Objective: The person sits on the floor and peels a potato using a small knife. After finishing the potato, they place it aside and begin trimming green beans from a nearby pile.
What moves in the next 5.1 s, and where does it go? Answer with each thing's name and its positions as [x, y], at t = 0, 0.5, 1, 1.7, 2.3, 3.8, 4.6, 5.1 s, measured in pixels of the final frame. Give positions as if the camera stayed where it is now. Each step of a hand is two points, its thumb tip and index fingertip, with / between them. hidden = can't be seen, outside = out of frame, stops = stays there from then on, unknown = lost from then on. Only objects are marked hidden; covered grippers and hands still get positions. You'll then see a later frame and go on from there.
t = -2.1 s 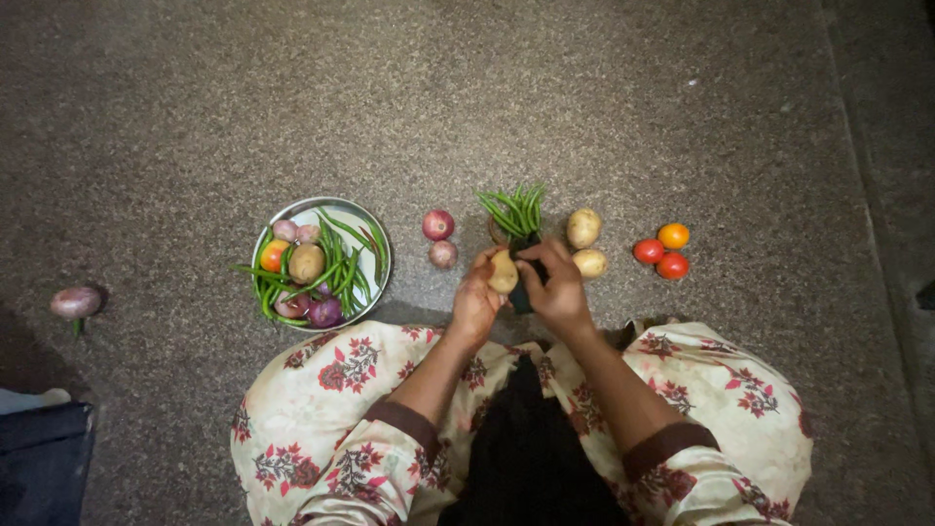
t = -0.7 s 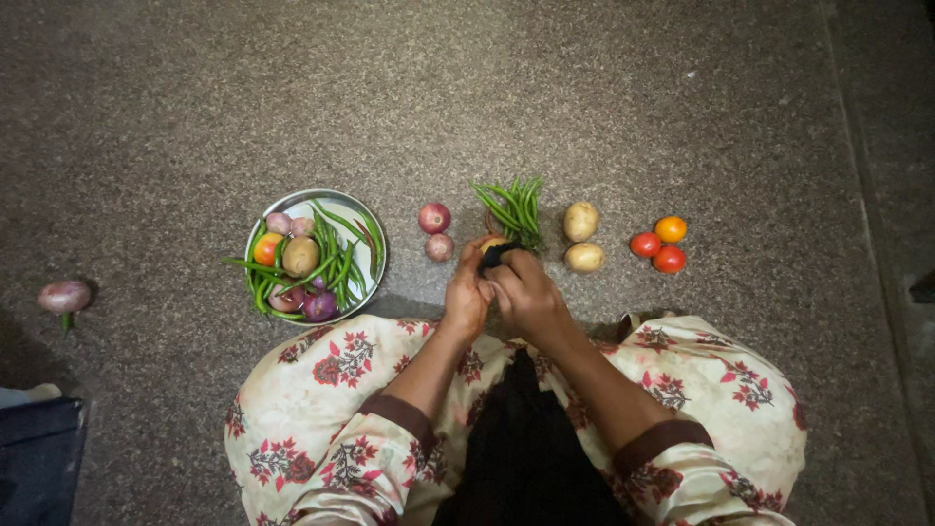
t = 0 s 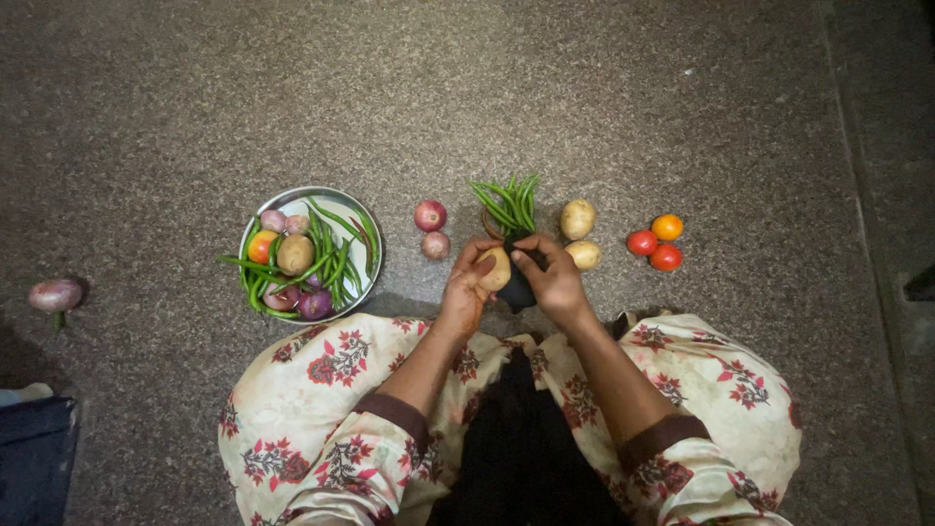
black scrub pad: [519, 273] [521, 264] [512, 253] [511, 251] [488, 258] [518, 259] [499, 255] [508, 254]
left hand: [490, 256]/[498, 246] [497, 255]/[502, 240] [480, 245]/[480, 242] [465, 242]/[483, 229] [465, 245]/[486, 241] [470, 243]/[492, 248] [465, 246]/[482, 246] [464, 248]/[484, 250]
right hand: [516, 258]/[517, 254] [521, 250]/[519, 241] [507, 267]/[511, 245] [516, 263]/[519, 234] [494, 279]/[488, 262] [513, 256]/[515, 244] [501, 272]/[493, 256] [510, 271]/[505, 253]

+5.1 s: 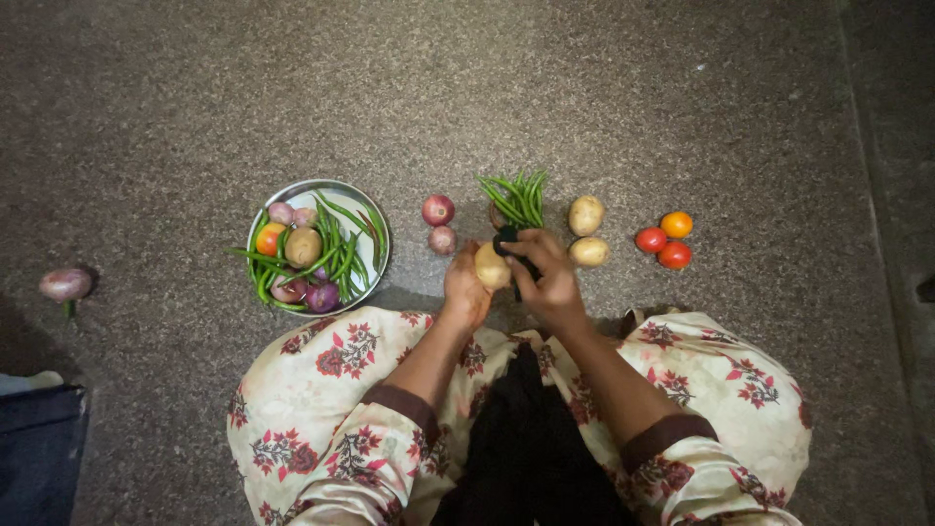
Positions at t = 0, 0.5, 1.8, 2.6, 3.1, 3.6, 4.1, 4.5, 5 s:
light brown potato: [492, 264] [484, 256] [488, 253] [477, 251] [499, 266] [479, 243] [495, 261] [483, 248] [487, 256]
black scrub pad: [513, 248] [492, 258] [489, 262] [479, 265] [518, 253] [484, 253] [516, 255] [508, 250] [513, 260]
left hand: [468, 242]/[488, 244] [459, 237]/[481, 238] [467, 241]/[488, 242] [453, 240]/[470, 239] [482, 246]/[491, 238] [458, 233]/[472, 229] [474, 238]/[486, 229] [456, 233]/[473, 227] [472, 231]/[484, 233]
right hand: [514, 265]/[510, 247] [494, 278]/[487, 263] [492, 281]/[487, 266] [488, 286]/[478, 271] [515, 253]/[514, 239] [492, 279]/[484, 261] [512, 256]/[515, 243] [504, 262]/[506, 248] [507, 264]/[509, 248]

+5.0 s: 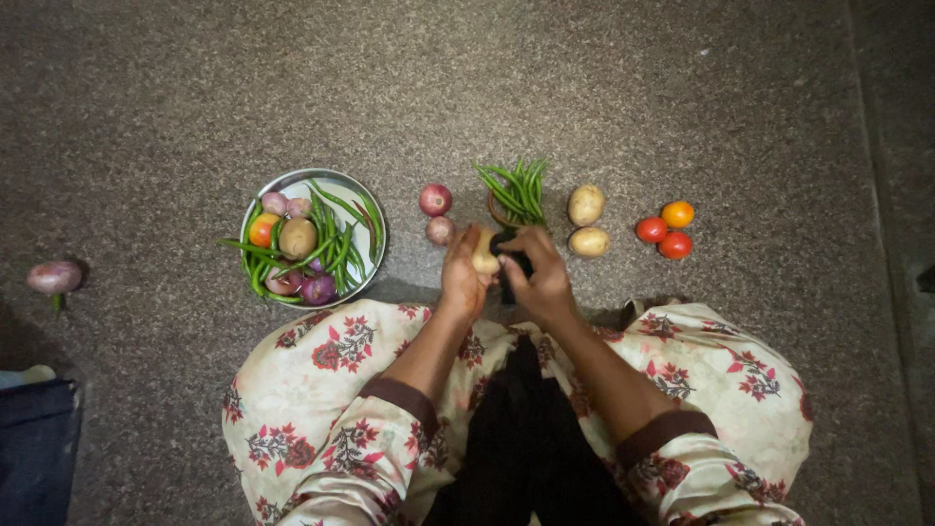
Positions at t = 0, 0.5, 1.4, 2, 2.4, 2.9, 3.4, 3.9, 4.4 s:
light brown potato: [485, 253] [490, 257] [494, 253] [487, 245] [489, 246] [499, 258] [505, 267] [508, 266] [487, 245]
black scrub pad: [511, 257] [518, 254] [524, 254] [508, 252] [507, 256] [528, 262] [535, 264] [538, 260] [513, 255]
left hand: [470, 228]/[482, 230] [472, 230]/[487, 235] [470, 229]/[492, 235] [460, 229]/[480, 230] [464, 226]/[479, 227] [482, 235]/[497, 236] [492, 241]/[504, 242] [497, 236]/[509, 242] [462, 229]/[476, 227]
right hand: [505, 261]/[508, 245] [510, 255]/[516, 244] [516, 248]/[524, 237] [502, 264]/[505, 250] [501, 264]/[503, 250] [522, 249]/[521, 242] [525, 250]/[524, 243] [526, 246]/[525, 243] [508, 259]/[515, 244]

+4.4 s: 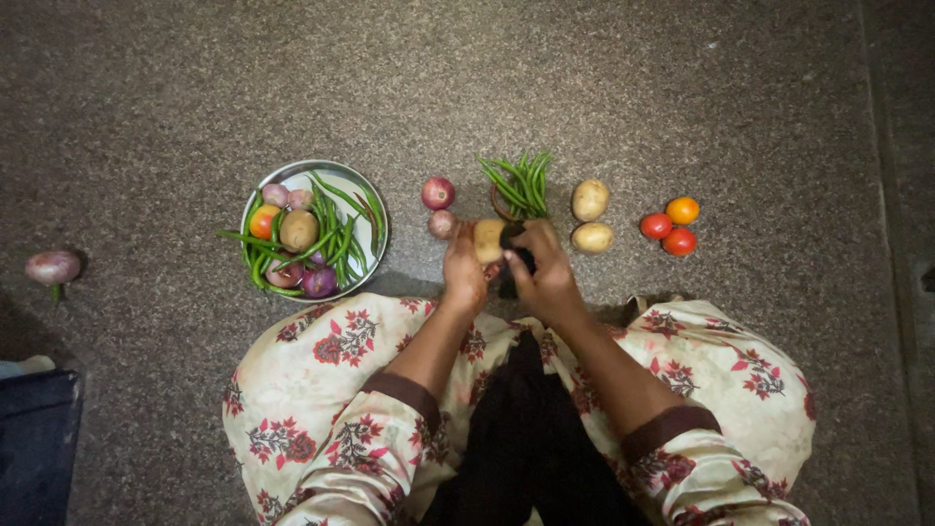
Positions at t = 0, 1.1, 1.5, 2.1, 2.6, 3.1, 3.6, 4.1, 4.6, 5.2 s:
light brown potato: [489, 241] [494, 248] [493, 246] [500, 252] [492, 244] [504, 253] [488, 241] [505, 252] [488, 241] [506, 253]
left hand: [464, 224]/[479, 222] [473, 227]/[494, 232] [475, 231]/[489, 234] [483, 228]/[498, 228] [472, 226]/[485, 226] [487, 231]/[502, 228] [467, 227]/[481, 230] [491, 232]/[501, 227] [466, 225]/[481, 227] [488, 231]/[502, 230]
right hand: [511, 255]/[518, 240] [511, 258]/[516, 240] [506, 263]/[506, 248] [518, 257]/[518, 241] [507, 263]/[502, 249] [521, 246]/[526, 233] [503, 265]/[501, 250] [521, 246]/[528, 234] [501, 267]/[500, 250] [522, 241]/[531, 230]

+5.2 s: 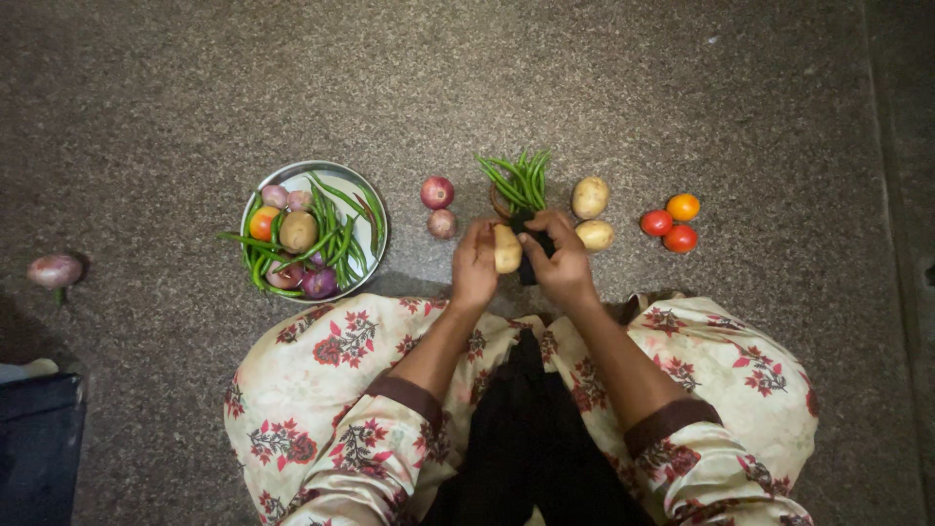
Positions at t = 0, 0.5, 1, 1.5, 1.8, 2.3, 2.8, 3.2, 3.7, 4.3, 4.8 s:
light brown potato: [505, 250] [486, 234] [511, 251] [486, 234] [496, 244] [499, 247] [501, 252] [504, 257] [487, 238] [500, 254] [485, 239]
black scrub pad: [532, 245] [508, 249] [539, 246] [492, 249] [515, 244] [519, 239] [517, 241] [526, 242] [493, 245] [525, 253] [494, 247]
left hand: [487, 227]/[501, 227] [463, 219]/[477, 217] [494, 226]/[506, 230] [464, 222]/[477, 221] [478, 223]/[492, 224] [482, 226]/[498, 229] [486, 228]/[500, 229] [491, 230]/[501, 227] [469, 225]/[484, 228] [482, 229]/[500, 231] [467, 225]/[482, 226]
right hand: [522, 237]/[531, 227] [503, 262]/[504, 246] [530, 232]/[533, 226] [498, 273]/[492, 257] [512, 256]/[513, 240] [514, 254]/[513, 236] [512, 251]/[513, 235] [513, 245]/[523, 233] [488, 269]/[490, 257] [517, 241]/[519, 232] [485, 273]/[487, 258]

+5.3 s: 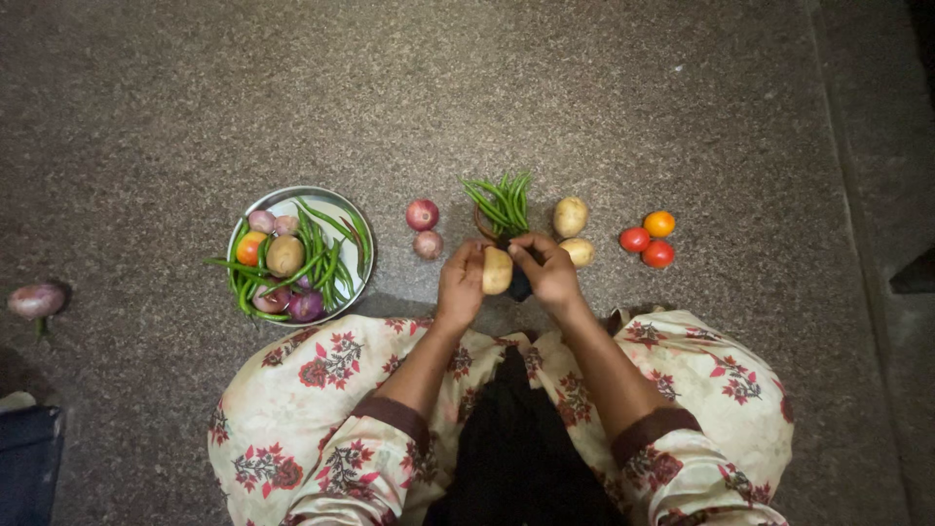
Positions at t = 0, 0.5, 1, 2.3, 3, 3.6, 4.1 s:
light brown potato: [495, 270] [488, 263] [479, 253] [478, 272] [483, 266] [515, 269] [549, 272]
black scrub pad: [520, 270] [516, 272] [481, 263] [496, 274] [536, 257] [717, 254] [703, 234]
left hand: [478, 249]/[492, 251] [478, 244]/[487, 240] [460, 242]/[476, 240] [466, 242]/[483, 247] [455, 240]/[487, 251] [524, 273]/[516, 260] [562, 278]/[550, 264]
right hand: [513, 250]/[512, 247] [514, 252]/[511, 251] [476, 282]/[484, 268] [488, 275]/[491, 260] [540, 238]/[537, 238] [737, 236]/[729, 233] [734, 216]/[727, 214]

